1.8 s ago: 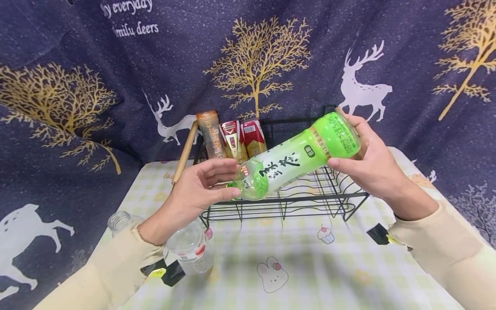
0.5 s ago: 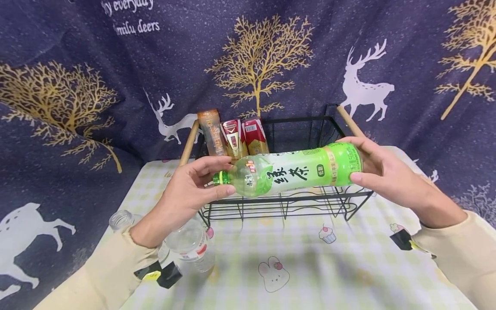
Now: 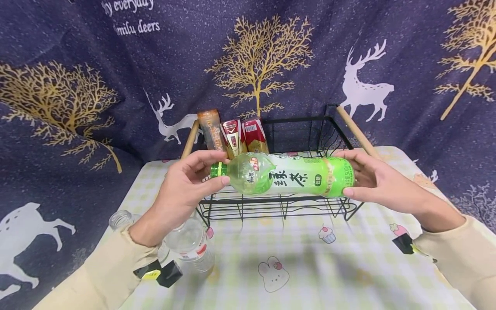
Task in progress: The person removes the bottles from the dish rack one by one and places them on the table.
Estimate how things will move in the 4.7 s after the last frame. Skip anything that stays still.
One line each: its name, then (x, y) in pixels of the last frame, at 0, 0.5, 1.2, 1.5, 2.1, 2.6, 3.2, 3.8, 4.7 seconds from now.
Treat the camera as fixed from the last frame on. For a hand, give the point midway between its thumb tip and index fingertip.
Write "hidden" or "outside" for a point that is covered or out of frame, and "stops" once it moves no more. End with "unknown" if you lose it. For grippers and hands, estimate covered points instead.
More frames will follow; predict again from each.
green tea plastic bottle: (282, 175) (271, 190) (251, 209) (247, 213) (240, 217) (239, 221) (240, 226) (245, 234) (247, 237)
left hand: (225, 169) (221, 168) (222, 171) (221, 172) (223, 176) (226, 182) (231, 191) (240, 201) (245, 210)
right hand: (337, 174) (338, 171) (362, 153) (370, 149) (374, 151) (376, 154) stops

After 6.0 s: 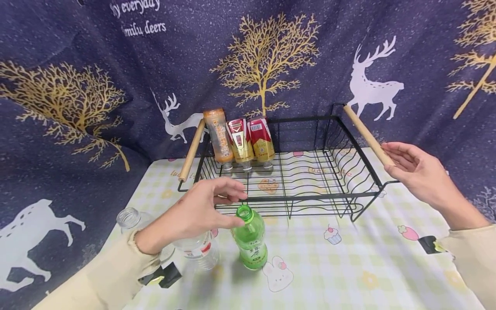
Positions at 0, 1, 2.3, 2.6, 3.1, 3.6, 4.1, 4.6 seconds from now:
left hand: (244, 207) (199, 167) (187, 167) stops
right hand: (386, 157) (382, 150) (330, 116) (315, 109) (300, 104) (292, 105) (282, 111) unknown

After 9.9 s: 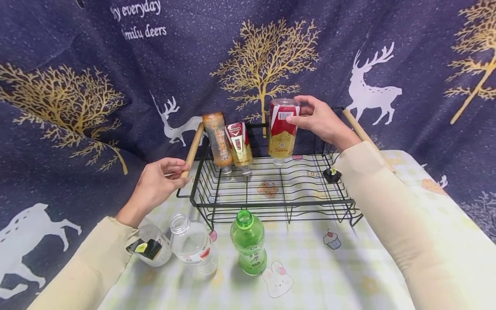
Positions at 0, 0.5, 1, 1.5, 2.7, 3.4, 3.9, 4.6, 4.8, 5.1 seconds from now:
red and gold labeled bottle: (283, 131) (290, 131) (299, 136) (311, 142) (313, 139) (306, 143) (300, 140) (290, 139) (286, 141) (282, 146)
left hand: (186, 172) (185, 172) (186, 172) (185, 172) (218, 147) (226, 146) (229, 148) (238, 158) stops
right hand: (291, 107) (298, 107) (310, 114) (320, 119) (332, 122) (322, 129) (319, 124) (326, 129) (324, 132) (321, 131)

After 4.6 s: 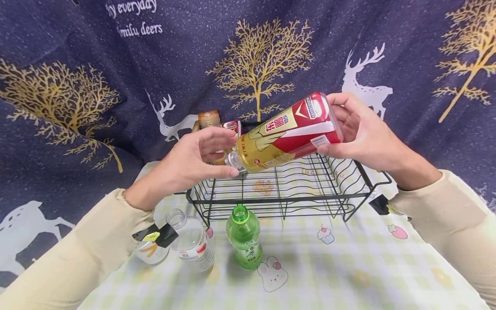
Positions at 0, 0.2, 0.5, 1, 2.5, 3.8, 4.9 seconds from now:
red and gold labeled bottle: (284, 136) (280, 137) (277, 142) (280, 146) (287, 184) (304, 224) (302, 247)
left hand: (234, 154) (237, 154) (237, 154) (231, 150) (264, 153) (309, 196) (314, 225)
right hand: (319, 126) (317, 129) (314, 128) (320, 143) (349, 151) (368, 151) (370, 152)

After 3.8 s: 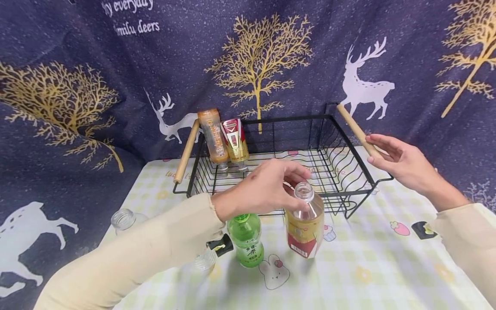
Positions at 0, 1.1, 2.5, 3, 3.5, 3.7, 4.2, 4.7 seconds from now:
red and gold labeled bottle: (305, 222) (303, 246) stops
left hand: (309, 195) (315, 223) (295, 186) (265, 144) (247, 113) (245, 108) (246, 112) (237, 111)

